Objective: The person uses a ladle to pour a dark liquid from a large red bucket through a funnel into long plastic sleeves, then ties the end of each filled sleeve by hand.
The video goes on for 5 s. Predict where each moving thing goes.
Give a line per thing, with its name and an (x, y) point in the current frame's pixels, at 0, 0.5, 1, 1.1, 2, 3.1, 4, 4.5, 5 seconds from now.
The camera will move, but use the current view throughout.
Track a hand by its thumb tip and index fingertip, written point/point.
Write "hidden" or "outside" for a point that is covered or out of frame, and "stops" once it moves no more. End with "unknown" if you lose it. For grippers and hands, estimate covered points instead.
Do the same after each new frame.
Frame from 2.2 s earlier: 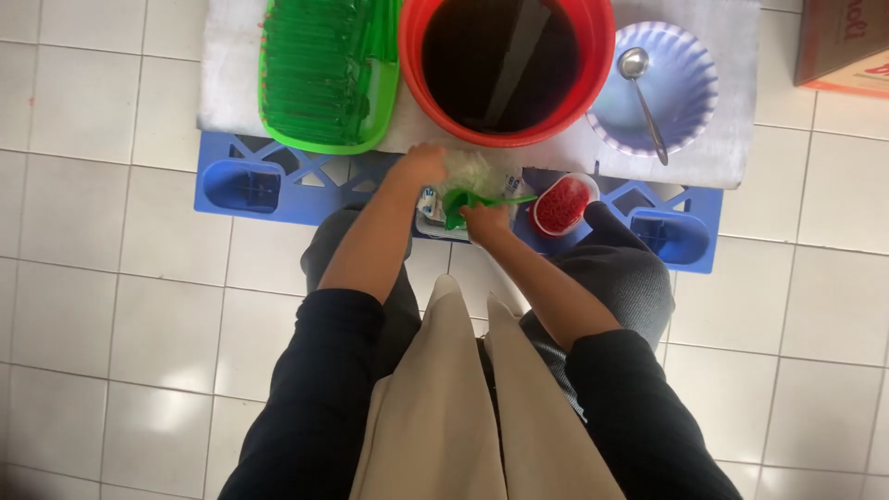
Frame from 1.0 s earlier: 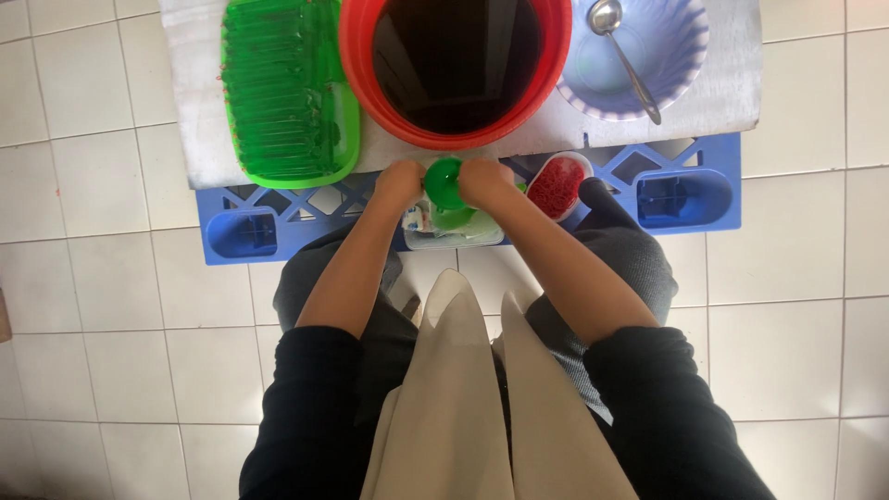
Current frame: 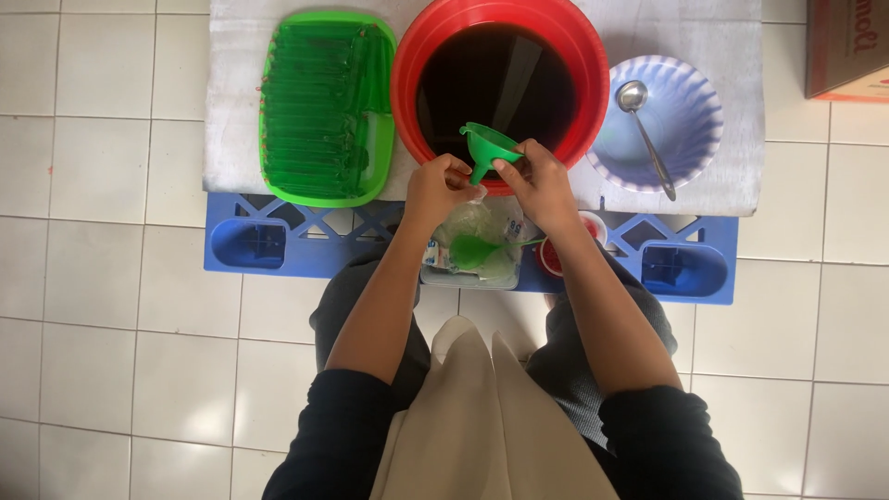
green plastic funnel: (488, 147) (488, 152) (492, 149) (495, 148) (495, 145) (463, 158) (464, 146) (479, 144) (479, 152)
green plastic ladle: (475, 250) (475, 250) (475, 250) (475, 250) (475, 250) (475, 250) (499, 202) (524, 153) (517, 118)
left hand: (483, 191)/(470, 172) (473, 190)/(474, 167) (476, 188)/(473, 163) (478, 186)/(472, 163) (482, 181)/(478, 160) (468, 184)/(463, 177) (465, 178)/(460, 166) (477, 173)/(470, 154) (477, 182)/(470, 163)
right hand: (496, 163)/(512, 160) (500, 158)/(511, 164) (505, 152)/(515, 162) (509, 149)/(516, 162) (507, 152)/(518, 158) (512, 176)/(511, 156) (531, 207)/(527, 198) (555, 164)/(542, 157) (547, 139)/(543, 128)

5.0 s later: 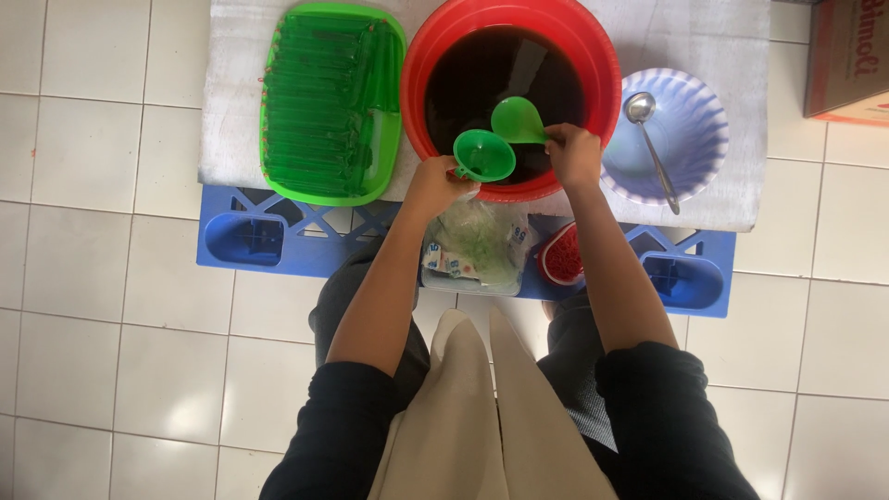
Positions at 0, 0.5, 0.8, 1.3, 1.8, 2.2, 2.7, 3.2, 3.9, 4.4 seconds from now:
green plastic funnel: (483, 156) (484, 159) (485, 156) (485, 155) (486, 155) (492, 171) (490, 169) stops
green plastic ladle: (522, 124) (506, 140) (529, 108) (524, 164) (509, 131) (517, 137) (530, 123) (528, 164) (519, 113) (526, 116)
right hand: (549, 145)/(546, 134) (545, 157)/(537, 143) (562, 136)/(562, 120) (550, 169)/(539, 166) (540, 149)/(534, 140) (561, 157)/(551, 143) (570, 142)/(564, 128) (548, 174)/(538, 167) (561, 136)/(555, 123) (565, 139)/(562, 127)

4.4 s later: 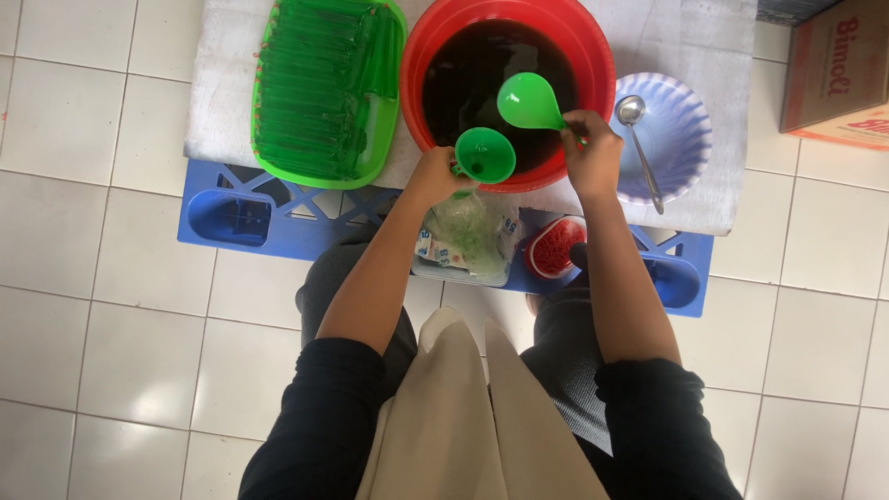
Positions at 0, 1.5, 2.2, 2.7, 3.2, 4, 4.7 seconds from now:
green plastic ladle: (532, 104) (509, 136) (526, 161) (524, 115) (522, 131) (524, 153) (524, 110)
right hand: (566, 131)/(564, 118) (551, 146)/(543, 136) (544, 166)/(534, 165) (554, 134)/(551, 126) (564, 152)/(559, 137) (549, 161)/(542, 159) (561, 132)/(557, 124)

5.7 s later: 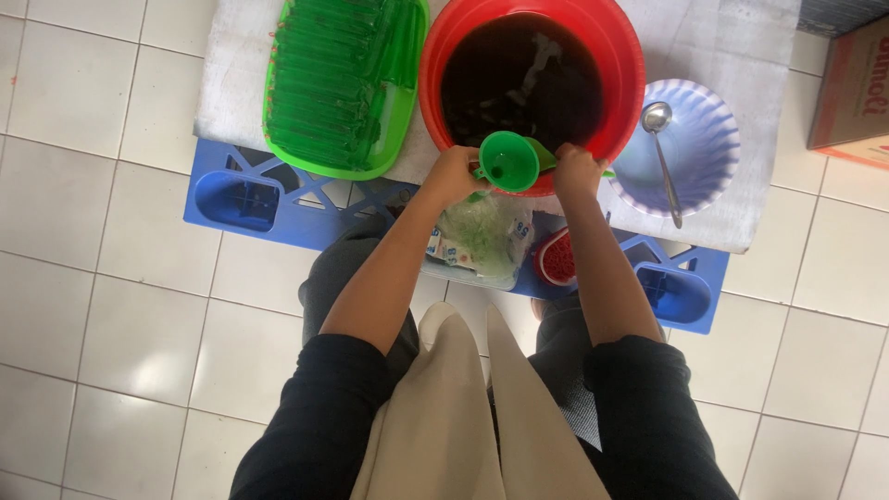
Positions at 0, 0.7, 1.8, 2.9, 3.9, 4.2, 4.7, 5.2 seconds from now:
green plastic ladle: (542, 157) (551, 108) (538, 156) (535, 143) (530, 138) (553, 122) (560, 126) (536, 159)
right hand: (568, 162)/(557, 159) (588, 134)/(580, 122) (566, 171)/(557, 168) (578, 156)/(571, 145) (559, 158)/(555, 153) (591, 149)/(584, 141) (598, 154)/(593, 145) (566, 170)/(555, 166)

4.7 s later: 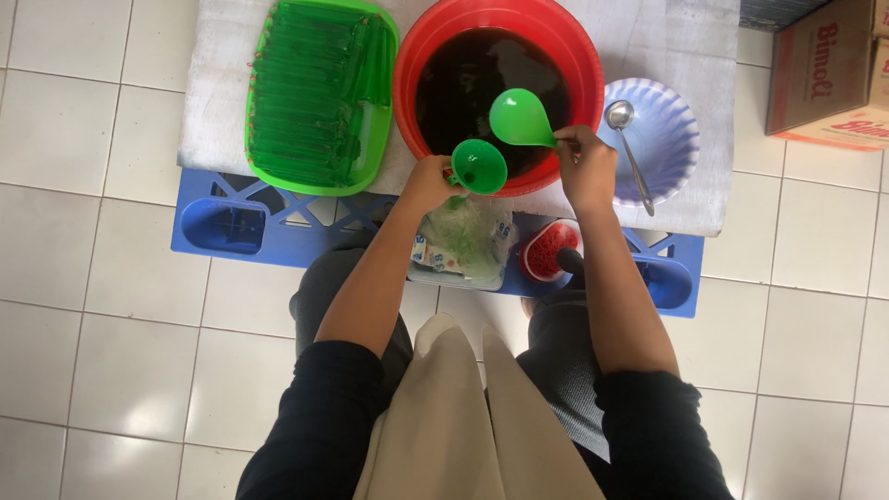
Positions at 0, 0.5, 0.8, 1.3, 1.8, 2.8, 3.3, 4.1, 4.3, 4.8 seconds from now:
green plastic ladle: (525, 121) (510, 159) (504, 145) (510, 120) (524, 121) (513, 117) (496, 148) (510, 161) (513, 147) (500, 142)
right hand: (563, 144)/(558, 136) (539, 168)/(529, 165) (532, 158)/(528, 156) (548, 139)/(542, 133) (560, 142)/(555, 134) (546, 138)/(540, 132) (538, 162)/(529, 158) (540, 169)/(528, 168) (545, 157)/(537, 157) (543, 154)/(535, 149)

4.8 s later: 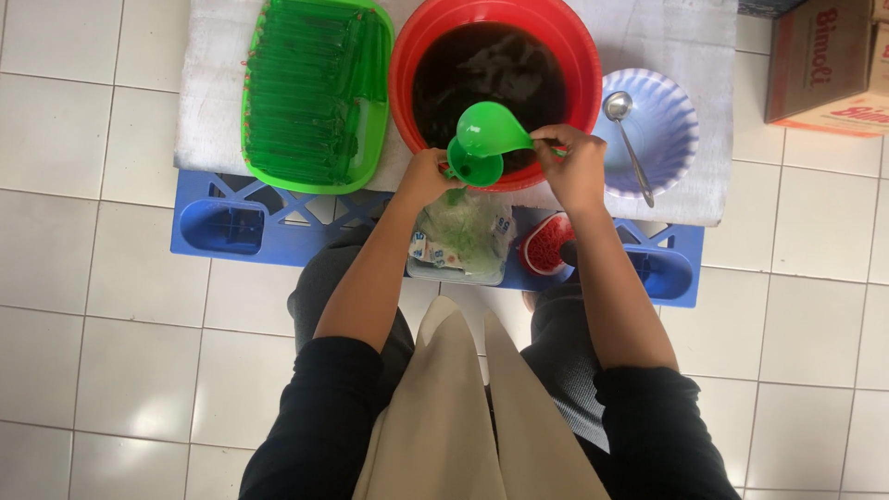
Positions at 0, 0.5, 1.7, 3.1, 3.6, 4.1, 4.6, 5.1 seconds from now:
green plastic funnel: (475, 165) (471, 163) (463, 161) (444, 244) stops
green plastic ladle: (496, 132) (521, 127) (468, 237) stops
long clear plastic sleeve: (454, 197) (454, 200) (453, 203) (513, 206) (516, 195) (510, 196) (485, 216) (476, 189)
left hand: (467, 184)/(464, 166) (465, 187)/(455, 168) (462, 184)/(461, 173) (516, 190)/(522, 193) (514, 181)/(519, 184) (509, 182)/(513, 184) (491, 197)/(495, 201) (487, 169)/(489, 168)
right hand: (539, 144)/(530, 139) (560, 157)/(554, 153) (480, 205)/(479, 171) (545, 255)/(542, 241) (554, 248)/(547, 234) (567, 240)/(561, 235) (556, 208)/(550, 201) (482, 175)/(483, 169)

